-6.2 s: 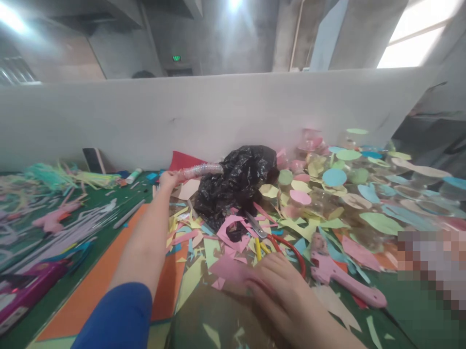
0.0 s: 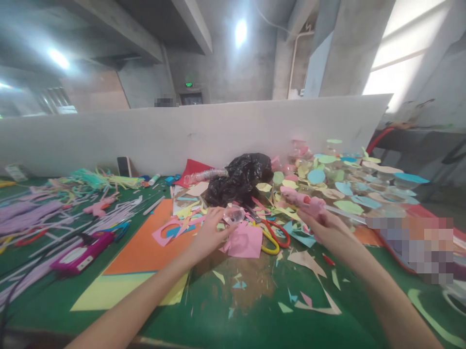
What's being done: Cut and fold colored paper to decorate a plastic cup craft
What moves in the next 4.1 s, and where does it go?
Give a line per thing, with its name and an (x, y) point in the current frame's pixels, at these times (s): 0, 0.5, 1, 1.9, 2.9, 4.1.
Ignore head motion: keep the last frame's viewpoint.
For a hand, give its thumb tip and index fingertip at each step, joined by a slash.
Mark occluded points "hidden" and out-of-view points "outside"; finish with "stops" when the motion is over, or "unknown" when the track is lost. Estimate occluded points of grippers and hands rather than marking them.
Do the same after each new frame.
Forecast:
pink hot glue gun: (306, 204) (283, 218) (280, 219) (280, 219) (284, 216) (280, 221)
left hand: (235, 224)/(235, 214) (237, 227)/(236, 218) (238, 229)/(236, 220) (237, 229)/(236, 218) (236, 227)/(235, 217) (240, 234)/(245, 225)
right hand: (299, 213)/(312, 231) (272, 226)/(289, 245) (271, 227)/(290, 245) (270, 228)/(288, 250) (273, 224)/(290, 247) (269, 229)/(289, 252)

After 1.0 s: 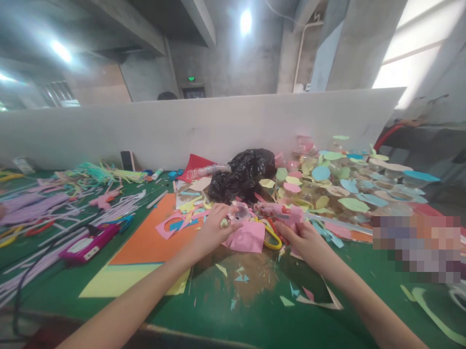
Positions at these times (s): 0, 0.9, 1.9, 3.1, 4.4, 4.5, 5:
left hand: (240, 223)/(239, 215) (239, 223)/(238, 213) (238, 221)/(238, 212) (243, 229)/(247, 220) stops
right hand: (274, 222)/(293, 240) (273, 223)/(291, 245) (276, 220)/(292, 242) (272, 225)/(292, 247) (271, 229)/(290, 251) stops

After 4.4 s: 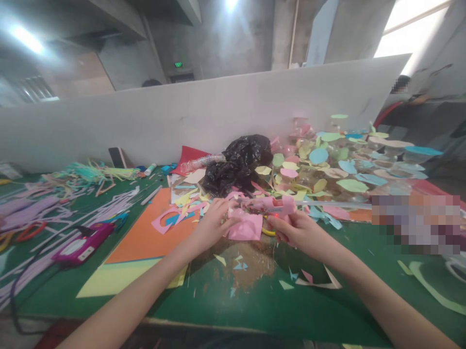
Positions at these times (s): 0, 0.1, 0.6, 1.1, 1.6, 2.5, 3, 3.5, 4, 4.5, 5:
small clear plastic cup: (235, 207) (235, 207) (236, 207) (236, 208) (236, 208) (232, 207) (231, 201) (231, 200) (230, 200) stops
pink hot glue gun: (274, 207) (273, 207) (273, 208) (273, 208) (272, 209) (275, 207) (281, 203) (282, 202) (282, 202) (301, 209) (310, 213)
left hand: (238, 218)/(239, 208) (238, 218)/(239, 208) (240, 219)/(240, 210) (240, 219)/(241, 210) (239, 220)/(240, 209) (236, 215)/(237, 208) (232, 208)/(231, 203) (231, 208)/(232, 202) (231, 207)/(232, 200) (229, 204)/(229, 200) (228, 205)/(227, 199)

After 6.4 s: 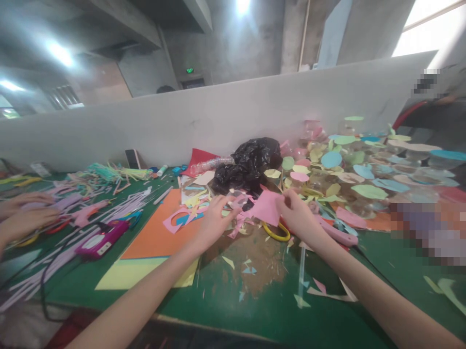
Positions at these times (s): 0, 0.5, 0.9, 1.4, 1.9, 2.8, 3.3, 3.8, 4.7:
small clear plastic cup: (236, 202) (242, 205) (245, 207) (245, 207) (243, 214) (238, 219) stops
pink paper square: (267, 207) (271, 197) (261, 198) (251, 198) (247, 203) (247, 209) stops
left hand: (239, 209)/(236, 203) (245, 214)/(243, 205) (248, 218)/(245, 211) (247, 218)/(243, 215) (247, 217)/(246, 210) (241, 220)/(245, 206) stops
right hand: (277, 199)/(279, 205) (286, 194)/(278, 193) (273, 201)/(263, 194) (264, 210)/(253, 200) (257, 218)/(244, 209) (243, 237)/(242, 207) (244, 233)/(242, 208) (243, 234)/(242, 208) (242, 237)/(240, 208)

